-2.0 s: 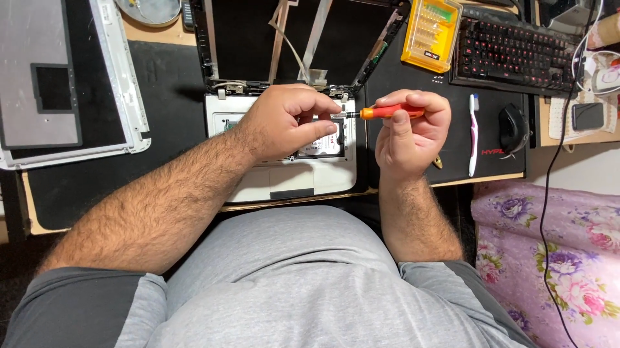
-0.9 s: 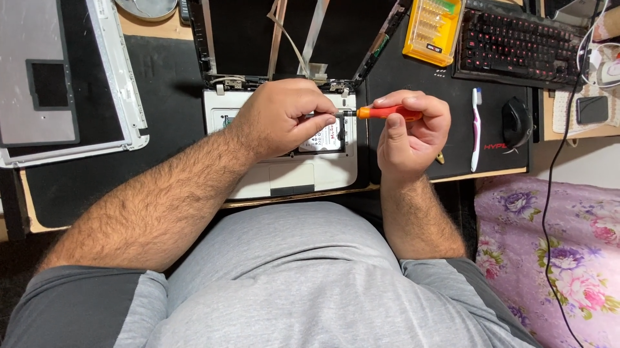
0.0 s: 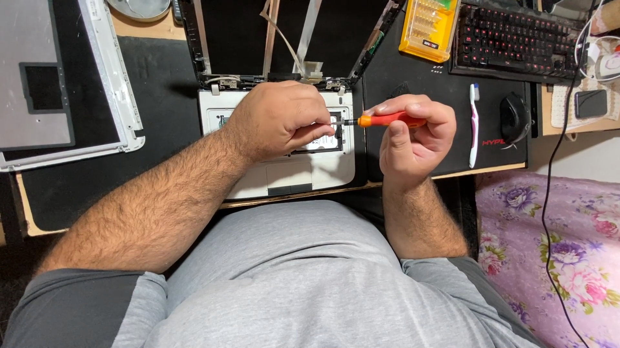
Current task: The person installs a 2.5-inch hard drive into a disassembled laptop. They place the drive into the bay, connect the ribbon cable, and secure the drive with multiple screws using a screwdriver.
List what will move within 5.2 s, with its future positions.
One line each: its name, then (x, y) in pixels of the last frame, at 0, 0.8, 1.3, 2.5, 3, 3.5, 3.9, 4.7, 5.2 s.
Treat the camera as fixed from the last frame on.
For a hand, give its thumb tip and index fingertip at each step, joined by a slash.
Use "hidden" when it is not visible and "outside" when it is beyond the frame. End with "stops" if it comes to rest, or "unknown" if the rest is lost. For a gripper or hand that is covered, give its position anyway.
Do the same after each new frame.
red and orange screwdriver: (381, 120) (375, 128) (375, 126) (374, 138) (369, 139) (369, 141) (368, 141) (364, 138) (364, 133)
left hand: (335, 122)/(326, 125) (336, 124)/(329, 125) (332, 127)/(329, 130) (319, 159)/(315, 142) stops
right hand: (397, 123)/(412, 111) (386, 138)/(402, 125) (381, 136)/(418, 98) (374, 141)/(395, 121) (365, 140)/(383, 122) (359, 146)/(372, 132) (357, 141)/(371, 130) (359, 132)/(373, 131) (351, 132)/(368, 120)

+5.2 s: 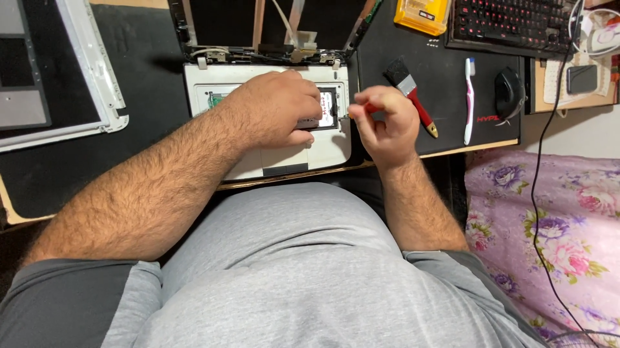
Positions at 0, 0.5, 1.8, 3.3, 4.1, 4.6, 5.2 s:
red and orange screwdriver: (362, 109) (359, 107) (363, 114) (369, 117) (372, 118) (379, 116) (372, 115)
left hand: (311, 140)/(314, 118) (311, 140)/(315, 117) (313, 143)/(318, 121) (260, 159)/(245, 145) (261, 156)/(247, 142) (259, 161)/(246, 145) (256, 163)/(244, 145)
right hand: (349, 108)/(366, 95) (353, 111)/(364, 91) (363, 114)/(365, 103) (356, 118)/(366, 104) (365, 118)/(371, 111) (363, 117)/(379, 105) (357, 116)/(383, 106)

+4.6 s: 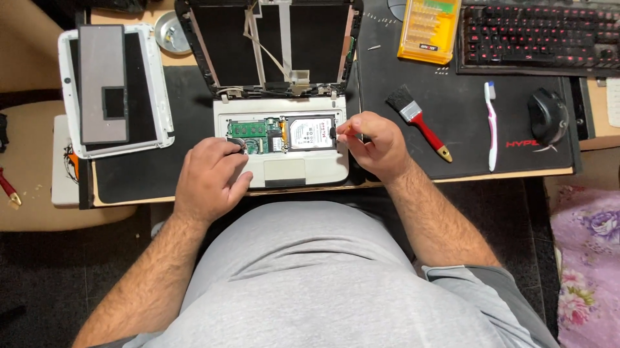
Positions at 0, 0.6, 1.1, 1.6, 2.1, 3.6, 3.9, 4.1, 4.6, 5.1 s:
red and orange screwdriver: (352, 132) (350, 133) (350, 135) (430, 10) (416, 11) (331, 173) (323, 178) (322, 178) (321, 177) (331, 169)
left hand: (253, 171)/(244, 158) (251, 173)/(244, 159) (250, 173)/(243, 159) (245, 175)/(241, 160) (247, 176)/(242, 160) (284, 199)/(287, 179) (282, 195)/(283, 181) (282, 194)/(282, 183) (283, 193)/(282, 182) (271, 187)/(274, 180)
right hand: (339, 134)/(348, 122) (339, 135)/(357, 124) (339, 136)/(353, 131) (435, 5)/(442, 0) (416, 5)/outside (351, 176)/(356, 156) (342, 178)/(348, 160) (339, 179)/(346, 161) (336, 179)/(343, 161) (346, 171)/(354, 153)

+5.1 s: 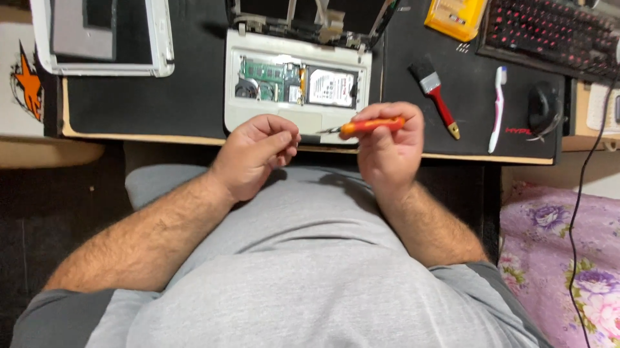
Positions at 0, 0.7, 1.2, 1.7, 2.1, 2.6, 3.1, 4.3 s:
red and orange screwdriver: (364, 127) (392, 128) (426, 124) (499, 104) (472, 68) (454, 75) (446, 78) (445, 77)
left hand: (293, 141)/(296, 134) (187, 150)/(194, 160) (210, 169)/(191, 184) (227, 94)/(210, 101) (258, 122)/(239, 69) outside outside outside
right hand: (384, 130)/(390, 113) (409, 126)/(411, 117) (448, 113)/(444, 105) (514, 106)/(529, 84) (479, 71)/(495, 54) (465, 68)/(474, 58) (455, 69)/(464, 62) (453, 69)/(463, 61)

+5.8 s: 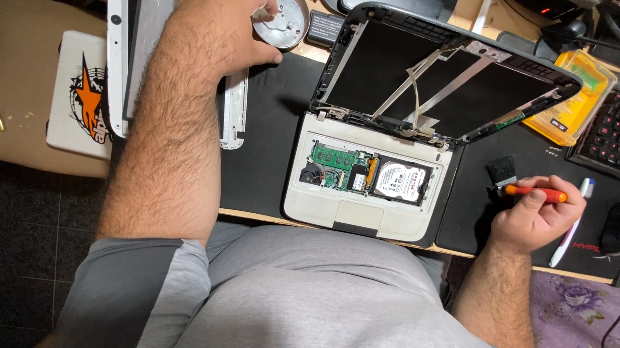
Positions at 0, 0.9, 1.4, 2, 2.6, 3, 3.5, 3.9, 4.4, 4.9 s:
red and orange screwdriver: (529, 192) (529, 192) (529, 192) (529, 192) (528, 191) (540, 189) (479, 214) (458, 202) (447, 206) (439, 192)
left hand: (277, 61)/(265, 19) (279, 60)/(273, 22) (276, 20)/(271, 19) (261, 24)/(264, 33) (281, 4)/(272, 3) (354, 105)/(348, 116) (380, 161)/(382, 162) (380, 167)/(384, 170) (379, 167)/(383, 169) (392, 167)/(387, 166)
right hand: (543, 190)/(555, 181) (542, 189)/(555, 181) (541, 189)/(554, 180) (541, 189)/(554, 180) (541, 189)/(553, 179) (550, 192)/(566, 184) (493, 244)/(518, 216) (472, 228)/(495, 201) (448, 227)/(476, 206) (442, 216)/(479, 197)

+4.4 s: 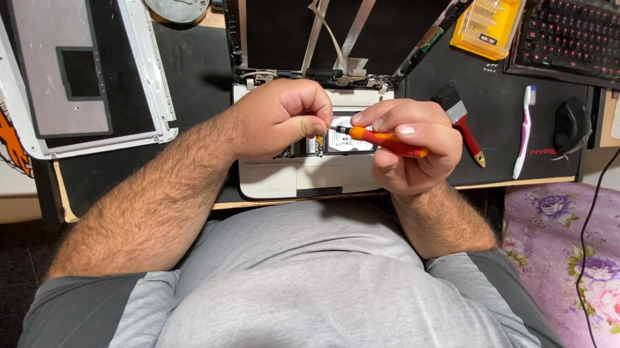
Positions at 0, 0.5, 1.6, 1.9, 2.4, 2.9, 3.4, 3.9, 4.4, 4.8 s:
red and orange screwdriver: (378, 139) (374, 130) (339, 110) (337, 110) (328, 116) (330, 113) (321, 112) (326, 113) (332, 107) (327, 107)
left hand: (321, 126)/(325, 127) (331, 121)/(328, 122) (296, 115)/(290, 114) (295, 117)/(291, 114) (307, 119)/(298, 109) (328, 114)/(324, 112) (315, 113)/(321, 98) (300, 99)/(314, 95) (309, 102)/(316, 94) (325, 113)/(319, 102)
right hand: (383, 159)/(403, 131) (384, 154)/(408, 123) (345, 112)/(351, 96) (344, 114)/(347, 99) (344, 121)/(332, 105) (334, 122)/(330, 102) (323, 118)/(321, 103) (327, 113)/(336, 110) (329, 109)/(346, 111) (318, 114)/(338, 108)

